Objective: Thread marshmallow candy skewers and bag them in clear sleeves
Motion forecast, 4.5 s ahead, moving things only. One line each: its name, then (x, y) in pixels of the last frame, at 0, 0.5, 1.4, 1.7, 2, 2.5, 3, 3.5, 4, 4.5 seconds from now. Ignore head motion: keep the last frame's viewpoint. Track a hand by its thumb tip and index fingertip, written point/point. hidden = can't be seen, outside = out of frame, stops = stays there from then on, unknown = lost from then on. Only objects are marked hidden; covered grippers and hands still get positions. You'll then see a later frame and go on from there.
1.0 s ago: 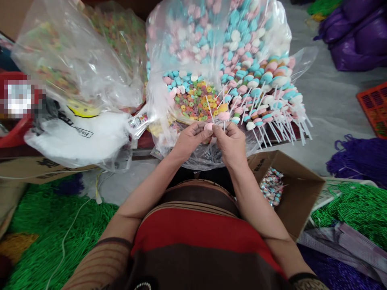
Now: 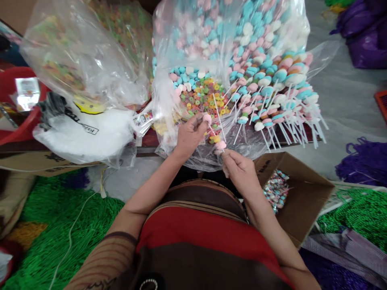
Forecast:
marshmallow candy skewer: (220, 145) (218, 144) (232, 137) (234, 139) (230, 139) (227, 139) (219, 137) (224, 142) (227, 140) (229, 140)
pink marshmallow: (207, 119) (209, 123) (233, 128) (235, 129) (230, 130) (226, 129) (217, 129) (223, 136) (227, 132) (228, 132)
left hand: (208, 120)/(209, 118) (208, 127)/(209, 122) (190, 99)/(196, 99) (192, 101)/(197, 101) (196, 106)/(197, 104) (199, 103)/(201, 103) (212, 111)/(212, 114) (226, 132)/(221, 137) (197, 109)/(200, 110) (191, 103)/(194, 103)
right hand: (220, 153)/(213, 156) (216, 151)/(210, 156) (230, 143)/(223, 149) (231, 144)/(224, 150) (228, 145)/(220, 150) (225, 143)/(217, 150) (218, 143)/(214, 150) (223, 146)/(218, 155) (226, 144)/(220, 151) (228, 145)/(220, 152)

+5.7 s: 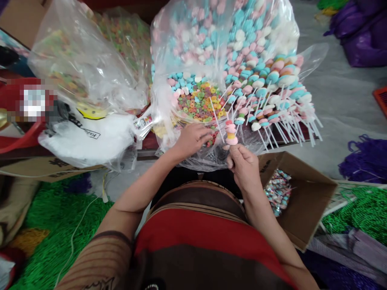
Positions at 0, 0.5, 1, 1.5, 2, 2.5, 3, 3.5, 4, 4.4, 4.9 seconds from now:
marshmallow candy skewer: (231, 137) (229, 137) (226, 138) (213, 139) (215, 141) (225, 138) (226, 136) (223, 129) (223, 111) (231, 111) (229, 116)
white lollipop stick: (216, 119) (216, 119) (215, 116) (215, 118) (216, 118) (214, 115) (215, 113) (213, 106) (212, 105) (214, 111) (214, 111)
pink marshmallow: (230, 130) (228, 130) (225, 132) (210, 133) (213, 134) (225, 132) (225, 131) (221, 123) (222, 103) (231, 105) (228, 110)
blue marshmallow: hidden hidden hidden hidden hidden hidden hidden (184, 88) (210, 117) (211, 130) (214, 132)
blue marshmallow: hidden hidden hidden hidden hidden hidden hidden (185, 94) (212, 124) (221, 129) (219, 136)
left hand: (211, 133)/(211, 135) (199, 120)/(196, 120) (196, 118)/(195, 117) (207, 119)/(198, 118) (208, 123)/(205, 123) (203, 110)/(208, 111) (176, 87)/(181, 85) (185, 86)/(182, 88) (212, 115)/(209, 117) (208, 122)/(209, 132) (215, 126)/(214, 134)
right hand: (231, 143)/(223, 150) (230, 144)/(222, 150) (225, 145)/(218, 152) (212, 146)/(208, 154) (214, 148)/(208, 155) (220, 145)/(217, 154) (224, 143)/(218, 150) (222, 136)/(218, 147) (212, 122)/(210, 123) (222, 126)/(223, 132) (221, 132)/(221, 135)

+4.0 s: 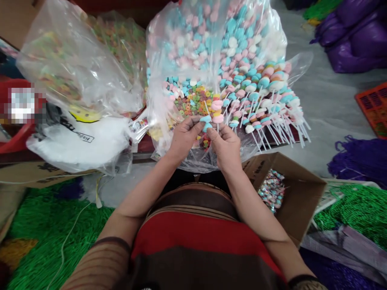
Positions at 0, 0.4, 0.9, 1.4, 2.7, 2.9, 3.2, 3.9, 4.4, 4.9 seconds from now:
marshmallow candy skewer: (218, 114) (225, 115) (223, 120) (224, 119) (211, 144) (212, 143) (210, 138) hidden hidden hidden
white lollipop stick: (207, 109) (209, 115) (209, 115) (209, 115) (211, 122) (211, 121) (212, 123) (210, 123) (210, 122) (214, 157)
pink marshmallow: (216, 107) (225, 109) (223, 114) (223, 112) (210, 142) (210, 140) (207, 136) hidden hidden hidden
blue marshmallow: (205, 120) (206, 133) (209, 135) (212, 138) (205, 129) (207, 131) (204, 127) hidden hidden hidden
blue marshmallow: (207, 127) (216, 132) (215, 139) hidden hidden hidden hidden hidden hidden hidden
left hand: (208, 119)/(205, 120) (204, 125)/(204, 135) (211, 129)/(210, 137) (209, 140)/(214, 137) (205, 132)/(205, 127) (203, 135)/(208, 129) (200, 126)/(200, 125) (197, 137)/(203, 134) (197, 126)/(201, 121) (210, 128)/(211, 129)
right hand: (207, 125)/(205, 126) (217, 129)/(218, 135) (216, 136)/(216, 138) (213, 135)/(216, 137) (215, 160)/(205, 162) (214, 157)/(206, 162) (214, 153)/(209, 155) (219, 118)/(217, 115) (212, 134)/(210, 140) (213, 155)/(207, 159)

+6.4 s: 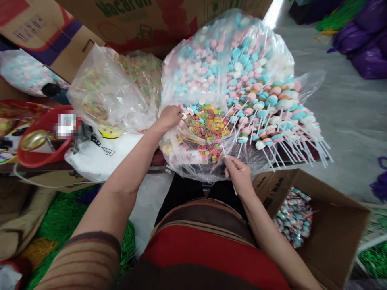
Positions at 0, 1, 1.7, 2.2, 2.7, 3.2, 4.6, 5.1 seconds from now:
white lollipop stick: (229, 168) (232, 170) (235, 153) (234, 152) (233, 158) hidden (220, 158) (233, 158)
white marshmallow: hidden (187, 111) (207, 145) (218, 157) (218, 156) (211, 148) (223, 162) (233, 161)
left hand: (179, 115)/(181, 115) (185, 115)/(189, 113) (211, 146)/(213, 150) (221, 155)/(215, 166) (221, 158)/(221, 154) (213, 145)/(211, 146) (219, 162)/(225, 158) (189, 127)/(192, 128)
right hand: (225, 158)/(219, 159) (224, 157)/(223, 156) (219, 147)/(223, 152) (220, 152)/(219, 157) (218, 153)/(220, 161) unknown

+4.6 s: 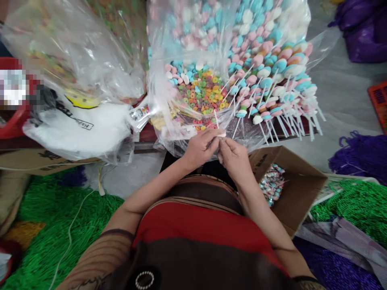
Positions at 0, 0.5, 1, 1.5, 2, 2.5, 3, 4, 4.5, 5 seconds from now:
white lollipop stick: (219, 131) (232, 131) (233, 134) (215, 128) (218, 132) (215, 133) (238, 135) (215, 145) (227, 137) (222, 133)
white marshmallow: (221, 136) (232, 135) (233, 136) (216, 131) (219, 135) (216, 138) (239, 138) (216, 147) (227, 140) (224, 137)
green candy ring: hidden hidden hidden (202, 107) (207, 114) (203, 116) (202, 128) (208, 129) (227, 134) (222, 130)
left hand: (216, 137)/(223, 133) (183, 99)/(185, 101) (189, 101)/(192, 103) (205, 105)/(199, 103) (211, 110)/(204, 110) (203, 115)/(199, 112) (206, 124)/(203, 125) (213, 129)/(204, 117) (205, 108)/(202, 113) (201, 106)/(198, 105)
right hand: (217, 139)/(216, 152) (231, 140)/(222, 146) (231, 141)/(222, 145) (215, 136)/(209, 143) (218, 142)/(211, 147) (217, 144)/(212, 150) (237, 142)/(231, 149) (215, 151)/(210, 158) (226, 144)/(219, 150) (223, 141)/(215, 148)

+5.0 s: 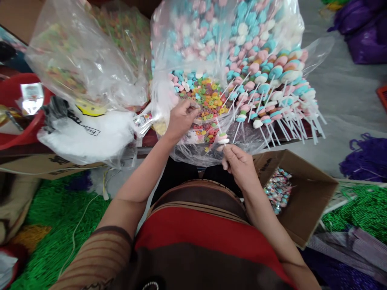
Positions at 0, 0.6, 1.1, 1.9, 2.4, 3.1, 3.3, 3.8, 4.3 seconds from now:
white lollipop stick: (222, 137) (215, 136) (225, 127) (221, 130) (218, 129) (217, 122) (222, 116) (225, 124) (231, 121)
white marshmallow: (223, 141) (216, 139) (225, 130) (221, 134) (219, 133) (217, 127) (223, 119) (225, 124) (231, 121)
green candy ring: (222, 134) (214, 132) hidden hidden hidden hidden hidden hidden hidden
blue marshmallow: hidden hidden hidden hidden hidden (196, 99) (212, 118) (215, 133) (219, 131)
left hand: (201, 111)/(198, 110) (211, 116)/(204, 119) (194, 96)/(204, 92) (186, 89)/(186, 88) (185, 92)/(190, 89) (194, 97)/(192, 98) (211, 115)/(207, 117) (191, 92)/(191, 93) (207, 108)/(205, 107)
right hand: (222, 145)/(215, 152) (214, 142)/(210, 151) (222, 134)/(217, 143) (220, 136)/(213, 145) (217, 136)/(212, 146) (215, 129)/(212, 141) (218, 123)/(215, 133) (214, 130)/(217, 137) (219, 132)/(220, 131)

